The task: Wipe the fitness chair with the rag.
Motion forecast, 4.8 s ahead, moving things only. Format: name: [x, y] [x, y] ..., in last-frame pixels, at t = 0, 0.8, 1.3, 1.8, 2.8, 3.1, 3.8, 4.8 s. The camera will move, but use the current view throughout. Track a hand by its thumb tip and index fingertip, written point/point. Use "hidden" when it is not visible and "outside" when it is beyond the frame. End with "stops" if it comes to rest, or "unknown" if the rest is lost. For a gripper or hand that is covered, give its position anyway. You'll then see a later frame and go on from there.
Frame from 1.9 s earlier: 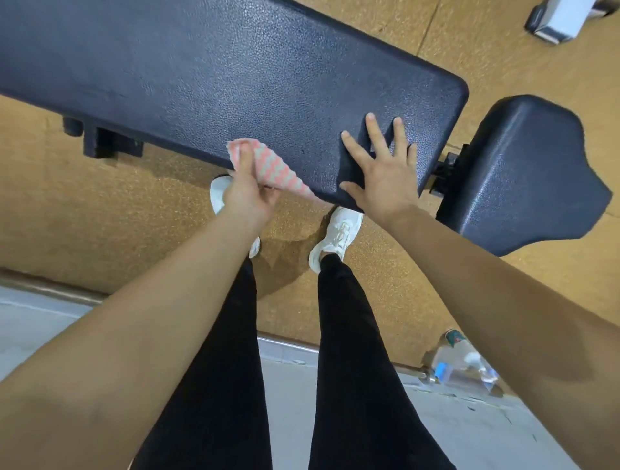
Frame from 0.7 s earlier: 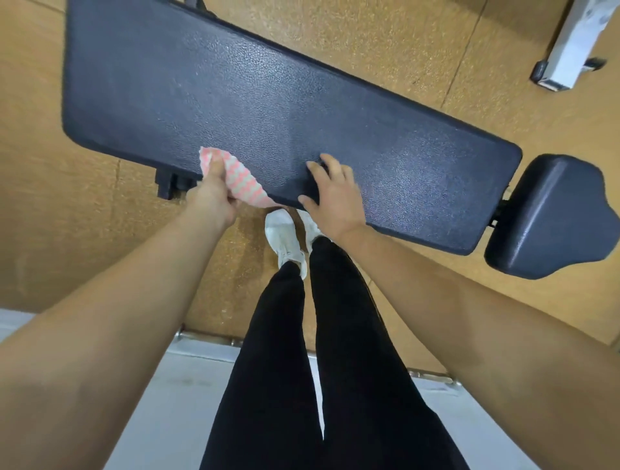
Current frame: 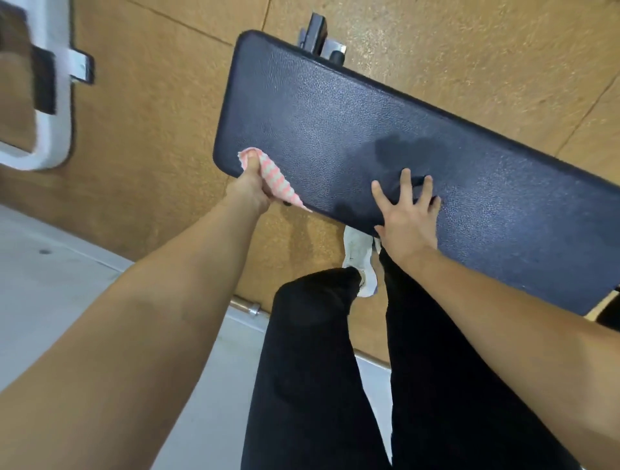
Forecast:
pink and white striped rag: [271, 177] [230, 125] [245, 69] [276, 59] [251, 45] [242, 54] outside hidden
left hand: [251, 143]/[256, 172] [239, 132]/[224, 103] [253, 118]/[246, 38] [271, 102]/[293, 41] [219, 64]/[246, 56] [220, 76]/[240, 73] [2, 24]/[27, 17] unknown
right hand: [379, 228]/[381, 184] [281, 176]/[281, 135] [282, 175]/[283, 135] [287, 180]/[281, 135] [250, 152]/[280, 134] [252, 155]/[281, 137] [44, 81]/[106, 76] unknown

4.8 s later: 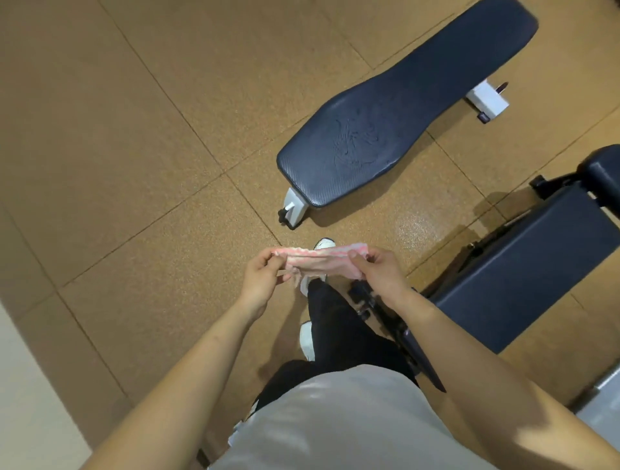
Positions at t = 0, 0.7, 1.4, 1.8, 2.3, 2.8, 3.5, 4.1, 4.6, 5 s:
pink and white striped rag: [322, 261] [319, 140] [322, 172] [324, 176] [306, 147] [349, 156] [340, 114] [368, 152] [366, 112] [368, 99]
left hand: [282, 257]/[292, 257] [287, 148]/[296, 148] [329, 184]/[330, 163] [342, 191]/[335, 168] [323, 151]/[313, 133] [367, 168]/[362, 146] [357, 120]/[344, 102] [384, 166]/[378, 142] [384, 120]/[376, 101] [385, 107]/[376, 89]
right hand: [349, 252]/[355, 268] [346, 158]/[344, 154] [354, 174]/[363, 159] [353, 171]/[360, 154] [358, 171]/[363, 154] [382, 156]/[400, 135] [392, 142]/[407, 123] [400, 143]/[407, 125] [404, 140]/[409, 130] [419, 124]/[426, 112]

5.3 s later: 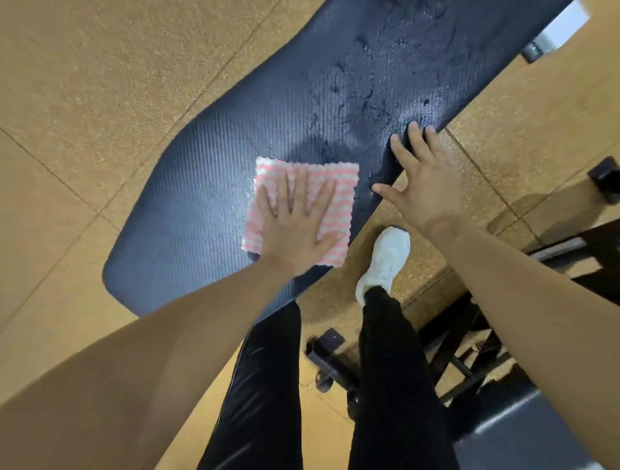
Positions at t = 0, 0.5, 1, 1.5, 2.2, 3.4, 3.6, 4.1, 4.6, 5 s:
pink and white striped rag: [301, 211] [294, 161] [317, 159] [342, 174] [384, 82] [454, 11] [461, 41] outside outside outside
left hand: [339, 229]/[324, 180] [336, 165]/[311, 118] [356, 161]/[329, 119] [380, 179]/[366, 138] [427, 91]/[410, 37] [490, 22]/outside [495, 65]/[487, 14] outside [585, 8]/outside outside
right hand: [375, 181]/[398, 132] [403, 180]/[405, 147] [415, 165]/[419, 131] [451, 98]/[471, 40] [502, 42]/outside [549, 19]/outside [568, 11]/outside outside outside outside

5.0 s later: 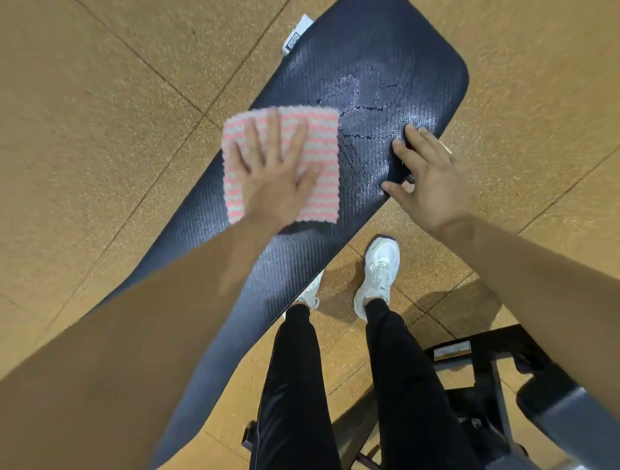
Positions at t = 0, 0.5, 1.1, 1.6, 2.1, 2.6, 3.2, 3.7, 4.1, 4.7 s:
pink and white striped rag: [282, 165] [305, 138] [338, 184] [341, 66] [386, 142] [415, 73] [377, 41] [344, 42] [320, 63] [300, 83]
left hand: [315, 162]/[297, 120] [345, 145]/[327, 99] [374, 197]/[372, 155] [375, 53]/[349, 7] [427, 159]/[411, 109] [467, 73]/[471, 33] [386, 9]/outside [286, 34]/[284, 41] [281, 104]/[257, 108] [271, 104]/[256, 106]
right hand: [387, 180]/[402, 137] [385, 182]/[400, 141] [423, 131]/[457, 80] [432, 132]/[450, 85] [468, 122]/[462, 100] [471, 119]/[477, 106] [406, 28]/[403, 31] [333, 20]/outside [304, 59]/[291, 49] [279, 80]/[275, 73]

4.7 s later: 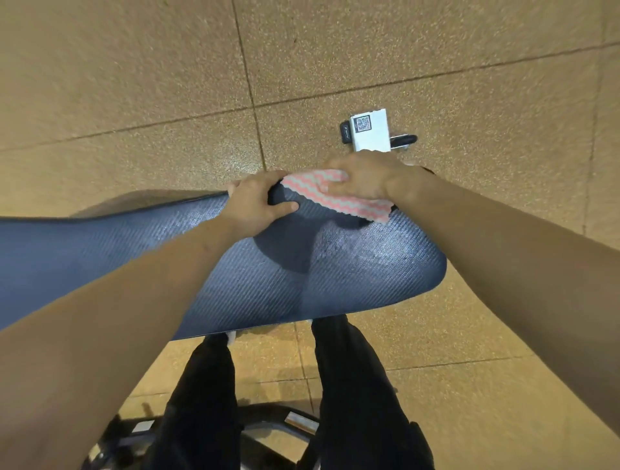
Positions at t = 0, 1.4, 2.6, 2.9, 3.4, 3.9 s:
pink and white striped rag: [334, 194] [134, 232] outside outside outside outside
left hand: [301, 201]/[291, 178] [42, 235]/[39, 217] outside outside outside outside
right hand: [320, 186]/[323, 168] [100, 232]/[127, 205] outside outside outside outside

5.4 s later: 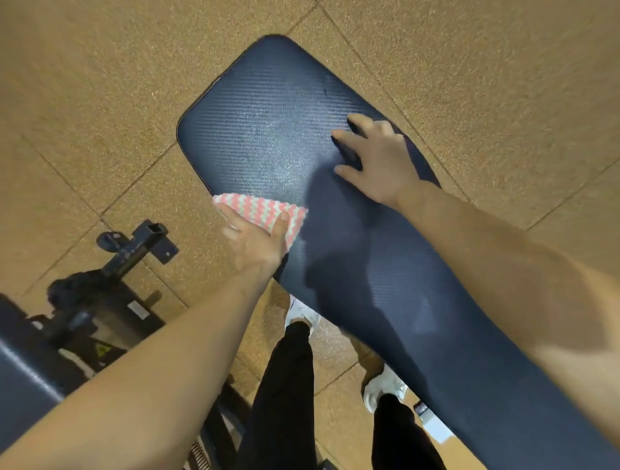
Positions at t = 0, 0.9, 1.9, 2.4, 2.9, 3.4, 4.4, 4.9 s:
pink and white striped rag: [263, 217] [377, 333] [438, 395] [452, 406] [492, 452] outside outside outside
left hand: [285, 214]/[218, 205] [405, 335]/[347, 332] [428, 402]/[421, 405] [404, 421]/[426, 389] [415, 437]/[424, 386] outside/[495, 441] outside outside
right hand: [337, 171]/[337, 137] [440, 317]/[434, 269] [431, 409]/[417, 408] [452, 412]/[438, 405] [497, 457]/[484, 450] outside outside outside

